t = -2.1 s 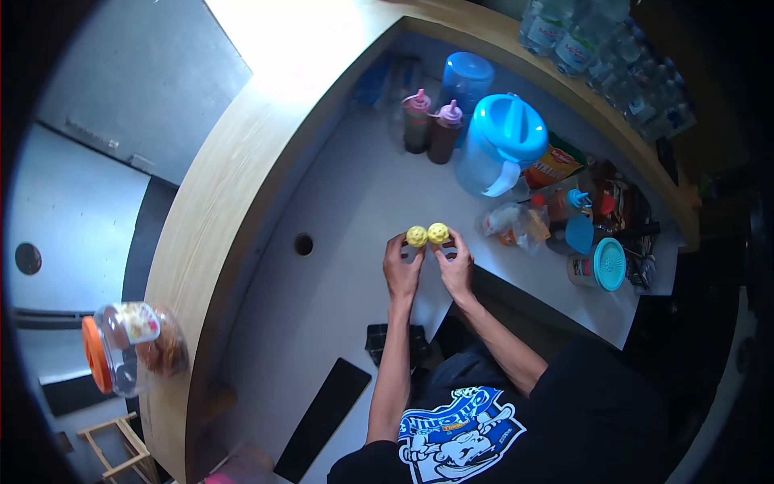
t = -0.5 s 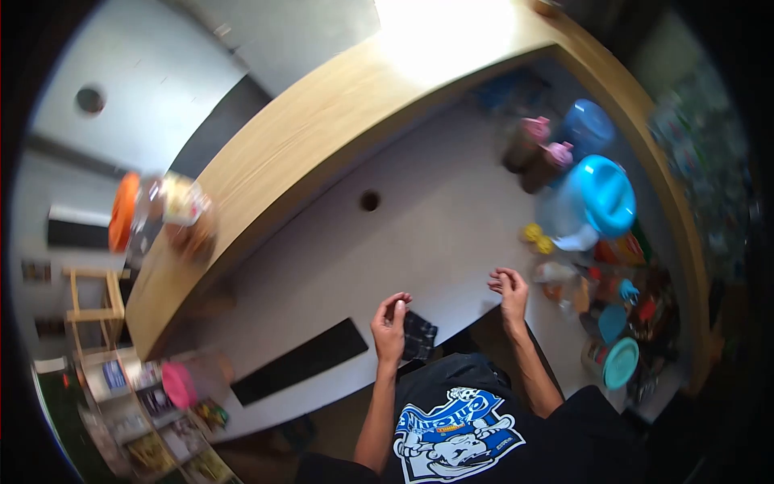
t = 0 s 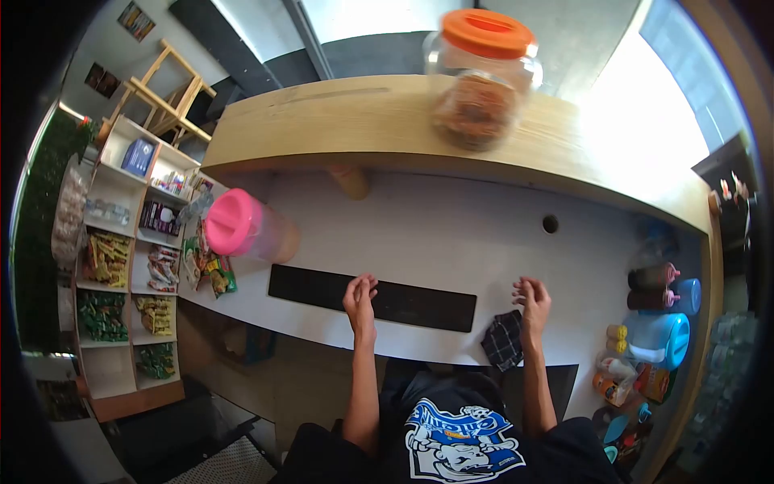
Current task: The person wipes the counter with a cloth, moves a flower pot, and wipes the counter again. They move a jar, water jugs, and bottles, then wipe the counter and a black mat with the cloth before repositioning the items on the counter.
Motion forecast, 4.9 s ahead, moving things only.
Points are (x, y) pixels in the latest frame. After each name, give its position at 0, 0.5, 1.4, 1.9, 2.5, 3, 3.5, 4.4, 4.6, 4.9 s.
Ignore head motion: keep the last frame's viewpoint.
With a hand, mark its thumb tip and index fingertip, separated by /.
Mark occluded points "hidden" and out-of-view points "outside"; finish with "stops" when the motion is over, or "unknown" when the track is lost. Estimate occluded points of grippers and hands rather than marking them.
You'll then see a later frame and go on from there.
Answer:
yellowish squeeze bottle with pink cap: (351, 181) (352, 179) (406, 243) (587, 283) (642, 308) (640, 312) stops
left hand: (364, 279)/(367, 274) (341, 180)/(332, 160) (396, 257)/(398, 232) (581, 290)/(595, 268) (639, 312)/(650, 296) (641, 317)/(649, 300) (636, 317)/(639, 301) (436, 329)/(434, 326) (396, 333)/(399, 336) (301, 318)/(309, 316)
right hand: (527, 280)/(521, 278) (352, 184)/(362, 162) (402, 258)/(417, 225) (585, 296)/(611, 282) (642, 310)/(657, 311) (635, 317)/(651, 318) (633, 319)/(648, 322) (562, 289)/(551, 300) (531, 284)/(521, 298) (418, 287)/(419, 286)

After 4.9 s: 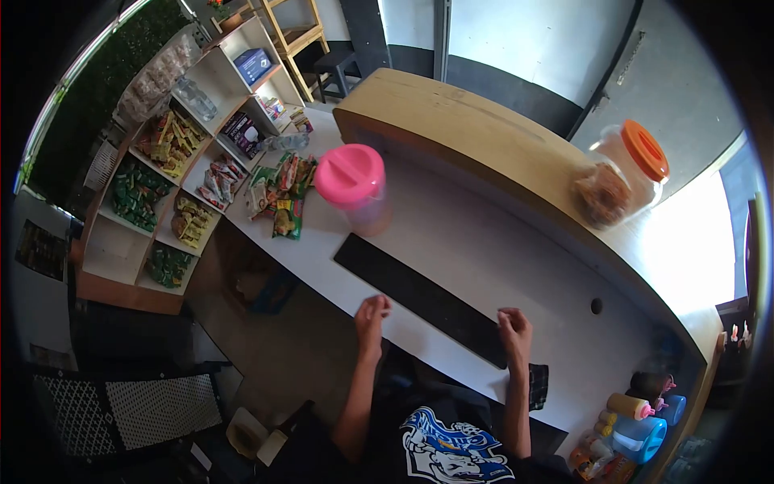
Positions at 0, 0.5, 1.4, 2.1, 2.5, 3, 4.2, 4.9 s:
plastic pitcher with pink lid: (354, 186) (359, 188) (394, 212) (609, 348) (645, 365) (643, 370) (649, 372) (649, 375)
left hand: (379, 297)/(384, 298) (324, 186)/(326, 171) (398, 252)/(361, 189) (608, 398)/(618, 326) (643, 396)/(663, 345) (644, 396)/(663, 355) (662, 381)/(660, 366) (634, 374)/(632, 363)
right hand: (501, 313)/(498, 313) (360, 227)/(393, 183) (394, 254)/(429, 215) (605, 395)/(633, 381) (641, 390)/(655, 394) (634, 390)/(647, 398) (635, 396)/(643, 401) (626, 399)/(635, 398)

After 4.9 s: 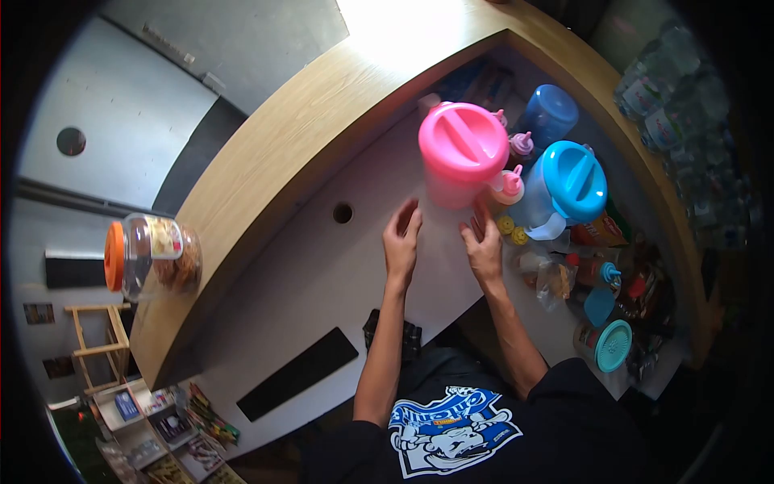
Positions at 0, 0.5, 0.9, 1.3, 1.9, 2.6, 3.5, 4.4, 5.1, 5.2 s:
black checkered cloth: (394, 335) (390, 335) (374, 349) (429, 305) (379, 328) (365, 312) (349, 289) (320, 264) (278, 274) (279, 302)
left hand: (419, 212)/(411, 200) (381, 337)/(365, 331) (357, 350)/(351, 338) (317, 384)/(308, 378) (295, 389)/(278, 397) stops
right hand: (461, 226)/(477, 199) (391, 332)/(398, 312) (370, 349)/(368, 343) (430, 318)/(433, 293) (366, 349)/(358, 328) (352, 329)/(344, 307) (344, 310)/(330, 290) (320, 289)/(302, 272) (273, 295)/(262, 280) (277, 324)/(262, 310)

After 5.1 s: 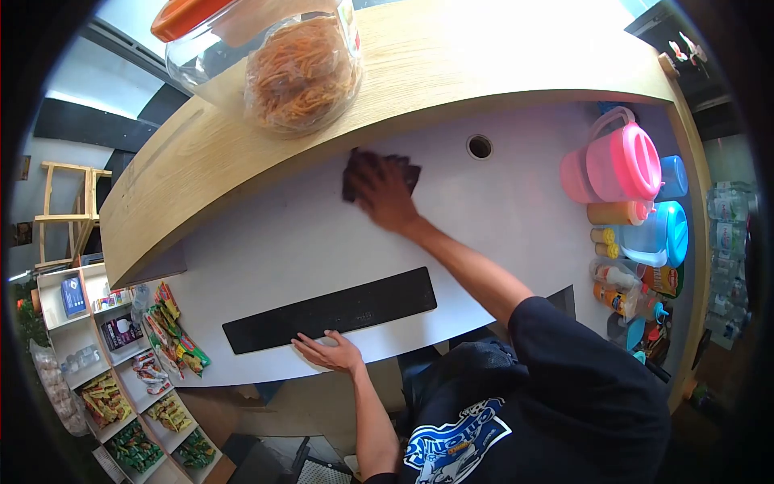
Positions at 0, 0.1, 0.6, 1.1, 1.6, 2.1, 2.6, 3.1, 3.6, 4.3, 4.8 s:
black checkered cloth: (380, 177) (365, 212) (440, 180) (295, 262) (392, 181) (257, 262) (420, 238) (265, 291) (438, 226) (268, 265) (335, 187)
left hand: (324, 333)/(297, 333) (323, 332)/(297, 333) (327, 334)/(298, 334) (237, 344)/(224, 341) stops
right hand: (357, 200)/(351, 175) (348, 240)/(336, 214) (414, 188)/(424, 162) (290, 284)/(275, 261) (369, 169)/(392, 153) (254, 289)/(238, 266) (391, 226)/(419, 210) (260, 313)/(246, 291) (415, 218)/(436, 198) (267, 290)/(250, 270) (314, 188)/(328, 162)

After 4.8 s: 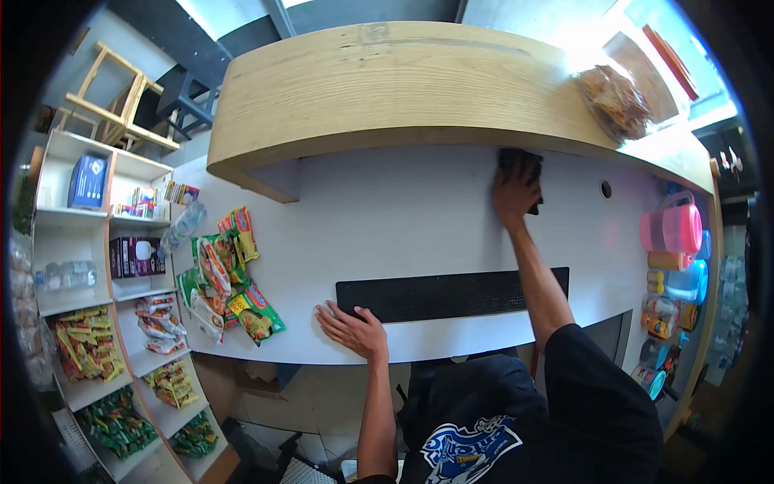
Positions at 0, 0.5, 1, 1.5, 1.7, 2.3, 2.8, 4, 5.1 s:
black checkered cloth: (520, 178) (338, 226) (323, 225) (446, 243) (514, 234) (448, 254) (596, 256) (624, 287) (536, 326)
left hand: (354, 309)/(326, 301) (354, 309)/(324, 303) (355, 310)/(325, 303) (353, 310)/(326, 303) (353, 310)/(326, 303) (354, 308)/(329, 302) (358, 315)/(332, 308) (372, 325)/(342, 315) (389, 343)/(357, 323)
right hand: (499, 171)/(521, 155) (349, 253)/(321, 237) (314, 253)/(300, 229) (441, 268)/(439, 239) (506, 254)/(512, 229) (438, 276)/(439, 248) (584, 268)/(595, 251) (611, 288)/(627, 275) (520, 338)/(534, 317)

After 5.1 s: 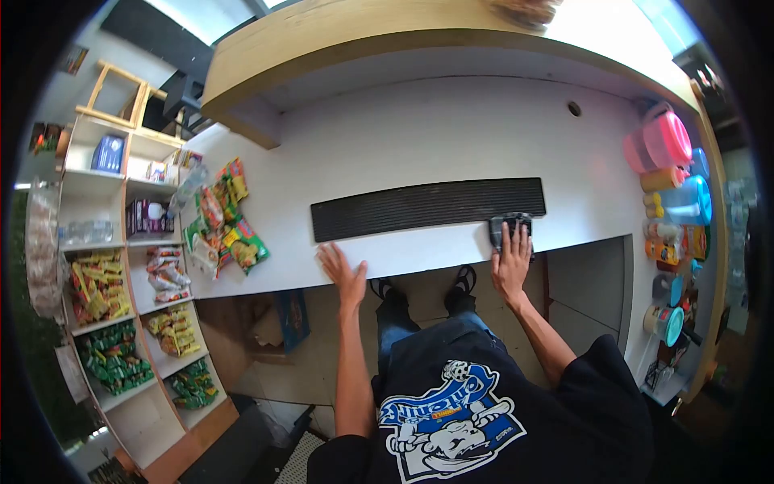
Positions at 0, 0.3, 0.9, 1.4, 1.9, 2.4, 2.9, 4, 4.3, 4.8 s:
black checkered cloth: (510, 235) (416, 246) (286, 257) (278, 160) (287, 258) (299, 174) (377, 158) (510, 153) (562, 165) (567, 225)
left hand: (364, 263)/(331, 242) (301, 289)/(283, 282) (247, 290)/(256, 286) (247, 291)/(262, 287) (246, 291)/(258, 288) (246, 291)/(259, 288) (244, 290)/(260, 287) (255, 293)/(265, 300) (378, 240)/(379, 235) (530, 216)/(530, 185)
right hand: (497, 251)/(506, 223) (410, 270)/(400, 241) (299, 278)/(273, 264) (278, 179)/(267, 158) (296, 285)/(272, 265) (303, 192)/(290, 171) (366, 176)/(377, 149) (502, 171)/(513, 146) (549, 178)/(565, 160) (549, 233)/(573, 215)

